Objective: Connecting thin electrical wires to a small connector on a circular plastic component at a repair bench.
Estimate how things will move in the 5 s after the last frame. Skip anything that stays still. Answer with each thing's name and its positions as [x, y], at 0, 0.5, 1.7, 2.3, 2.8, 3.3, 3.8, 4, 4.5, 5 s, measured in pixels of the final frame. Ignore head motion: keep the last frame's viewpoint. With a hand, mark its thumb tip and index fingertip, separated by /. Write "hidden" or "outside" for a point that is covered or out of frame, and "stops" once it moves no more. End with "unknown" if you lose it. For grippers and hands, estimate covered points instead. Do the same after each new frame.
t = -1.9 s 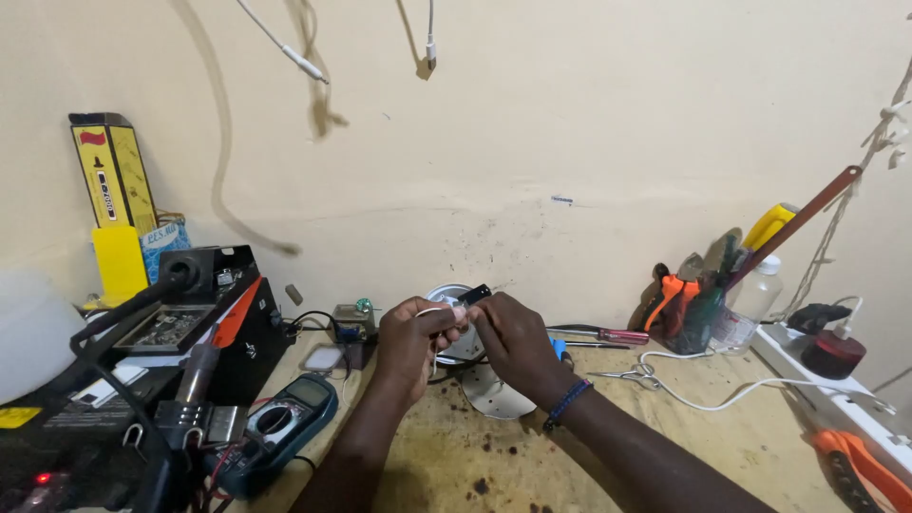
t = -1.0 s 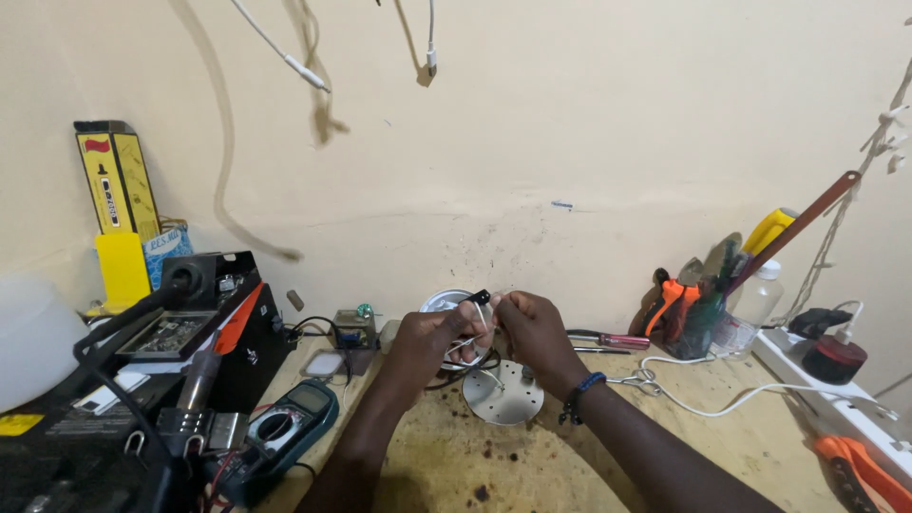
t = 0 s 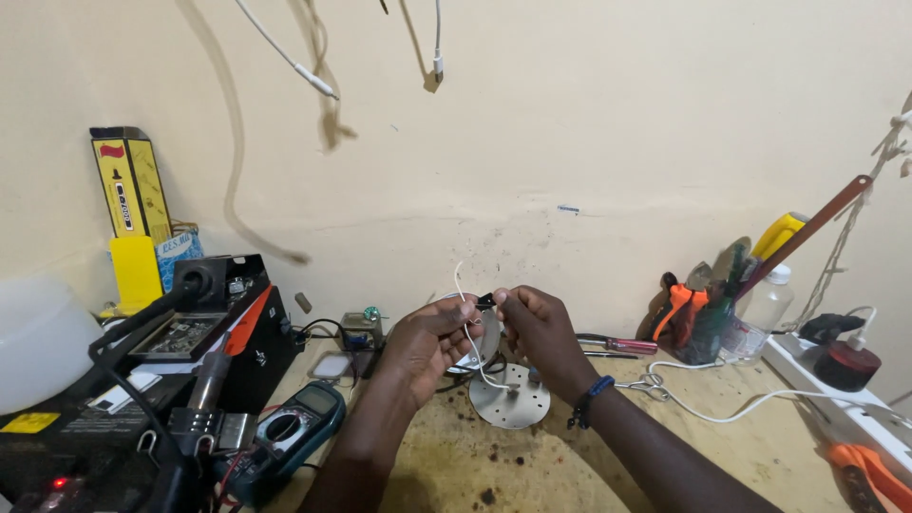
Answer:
short white cable with plug: [470, 335] [495, 316] [488, 339] [494, 338] [473, 368] [450, 326] [450, 360] [464, 359] [441, 352] [443, 352]
left hand: [471, 305]/[474, 303] [491, 305]/[493, 319] [465, 306]/[492, 312] [481, 317]/[485, 325] [454, 303]/[452, 313] [461, 298]/[454, 277] [471, 318]/[476, 314] [469, 312]/[472, 310] [464, 309]/[457, 306] [435, 284]/[468, 317]

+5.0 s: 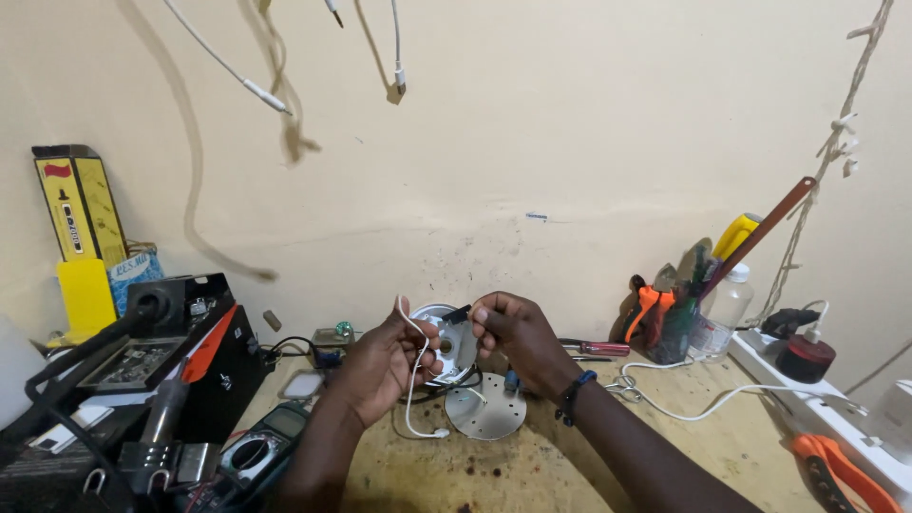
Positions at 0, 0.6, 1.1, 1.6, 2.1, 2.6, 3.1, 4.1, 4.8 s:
short white cable with plug: [415, 368] [423, 379] [412, 346] [405, 344] [399, 375] [412, 366] [398, 355] [405, 349] [418, 362]
left hand: [404, 298]/[440, 330] [460, 358]/[455, 364] [440, 341]/[441, 329] [426, 330]/[426, 326] [428, 335]/[431, 336] [444, 358]/[448, 336] [432, 343]/[431, 331] [427, 338]/[424, 330] [446, 356]/[444, 342]
right hand: [475, 309]/[468, 314] [478, 301]/[490, 326] [482, 304]/[485, 332] [483, 316]/[472, 278] [456, 324]/[447, 324] [474, 312]/[487, 349] [493, 292]/[484, 337] [444, 341]/[448, 355] [472, 305]/[460, 300]

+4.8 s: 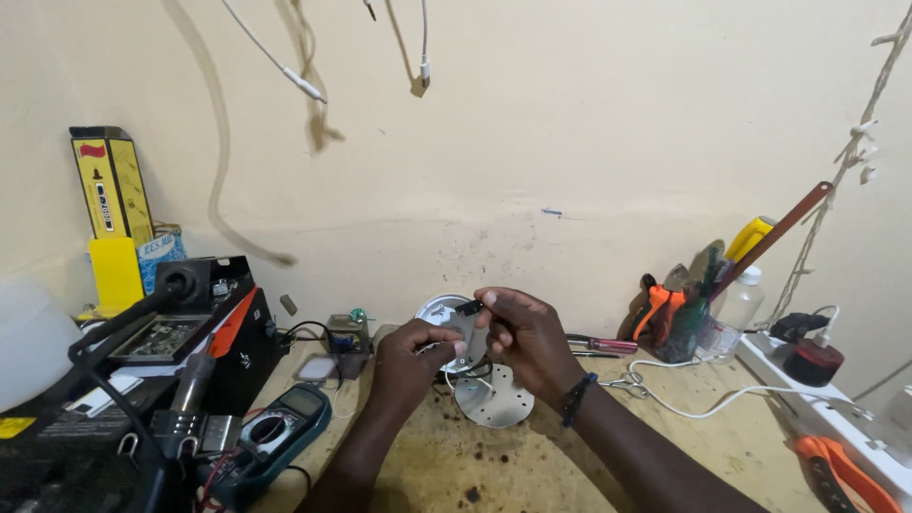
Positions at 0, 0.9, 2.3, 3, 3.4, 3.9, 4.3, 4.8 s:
short white cable with plug: [433, 349] [425, 340] [433, 337] [433, 338] [421, 338] [423, 337] [424, 335] [444, 329]
left hand: [460, 344]/[459, 331] [453, 334]/[453, 320] [447, 332]/[448, 322] [456, 335]/[455, 325] [445, 325]/[445, 319] [450, 328]/[450, 321] [448, 329]/[452, 318] [474, 326]/[474, 309]
right hand: [488, 296]/[476, 291] [470, 321]/[460, 340] [463, 342]/[450, 350] [472, 323]/[463, 341] [474, 315]/[471, 333] [484, 302]/[486, 330] [480, 302]/[491, 331] [481, 311]/[495, 328]

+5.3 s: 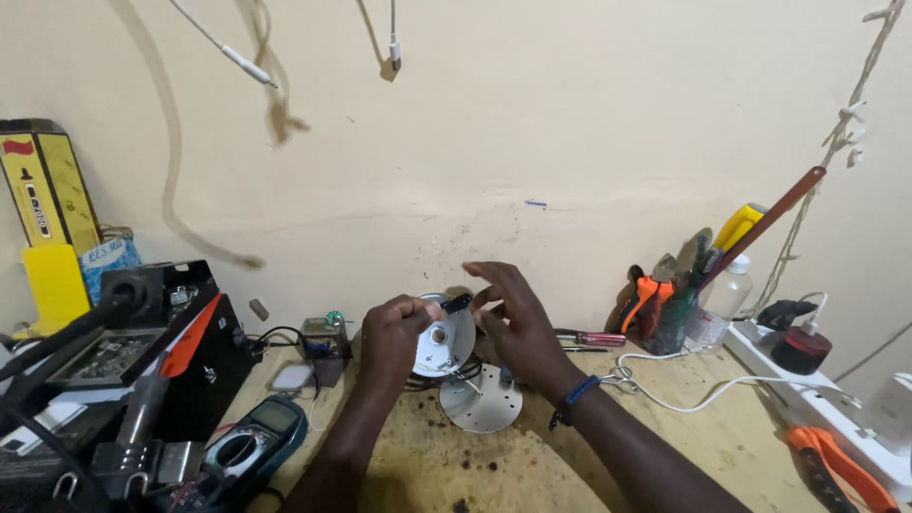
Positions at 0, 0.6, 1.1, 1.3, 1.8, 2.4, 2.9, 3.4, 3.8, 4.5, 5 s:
short white cable with plug: [425, 316] [428, 329] [439, 329] [436, 332] [428, 328] [434, 332] [408, 362] [426, 363] [434, 359] [430, 336] [418, 355]
left hand: [437, 305]/[443, 313] [435, 313]/[442, 323] [454, 324]/[455, 311] [448, 321]/[451, 311] [439, 313]/[443, 312] [448, 322]/[450, 321] [437, 314]/[442, 322] [451, 325]/[468, 331] [453, 321]/[467, 324] [437, 331]/[449, 317] [429, 312]/[421, 298]
right hand: [481, 311]/[468, 263] [454, 316]/[447, 332] [466, 303]/[464, 332] [467, 296]/[466, 337] [454, 319]/[451, 311] [461, 304]/[479, 346] [450, 325]/[440, 316] [482, 294]/[497, 321] [489, 285]/[515, 319] [475, 290]/[492, 328] [483, 282]/[500, 325]

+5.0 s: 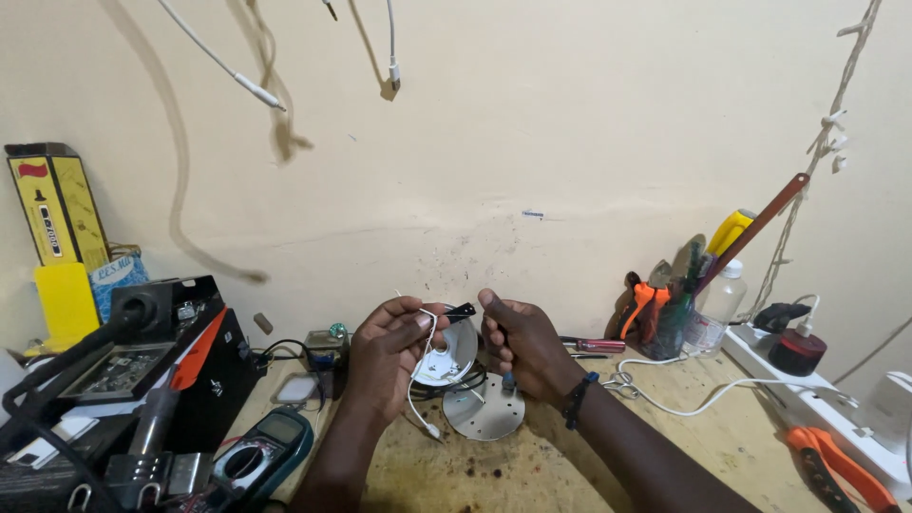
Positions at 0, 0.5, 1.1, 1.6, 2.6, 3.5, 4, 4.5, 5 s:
short white cable with plug: [419, 363] [414, 376] [410, 365] [413, 363] [411, 374] [408, 378] [407, 380] [406, 397] [404, 406]
left hand: [429, 321]/[421, 308] [446, 332]/[448, 321] [428, 323]/[427, 312] [428, 326]/[429, 316] [453, 338]/[453, 331] [442, 329]/[445, 327] [446, 331]/[447, 331] [446, 337]/[460, 321] [460, 338]/[462, 325]
right hand: [480, 291]/[498, 332] [488, 288]/[495, 325] [498, 307]/[489, 270] [465, 328]/[466, 326] [469, 311]/[475, 348] [463, 325]/[460, 310] [470, 317]/[472, 326] [464, 311]/[477, 353] [462, 317]/[469, 345]

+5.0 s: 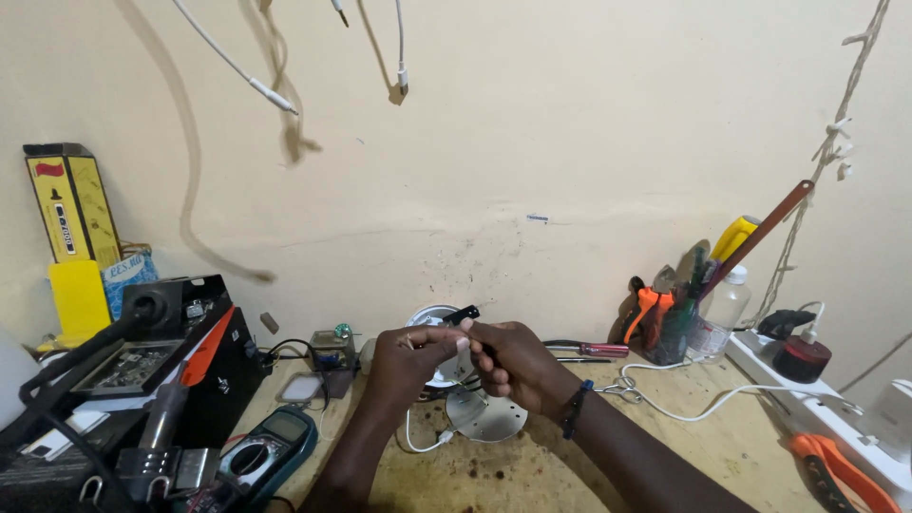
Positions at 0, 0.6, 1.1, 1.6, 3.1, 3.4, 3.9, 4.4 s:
short white cable with plug: [409, 406] [408, 399] [408, 411] [409, 403] [409, 399] [410, 400] [422, 378] [422, 374]
left hand: [465, 339]/[467, 327] [450, 331]/[456, 333] [463, 344]/[466, 341] [448, 332]/[454, 336] [450, 330]/[453, 335] [454, 332]/[456, 336] [449, 331]/[451, 341] [430, 320]/[438, 323]
right hand: [467, 319]/[474, 346] [471, 334]/[462, 315] [473, 338]/[484, 358] [475, 316]/[467, 333] [470, 334]/[461, 318] [466, 333]/[460, 326] [494, 316]/[508, 334] [495, 311]/[487, 312]

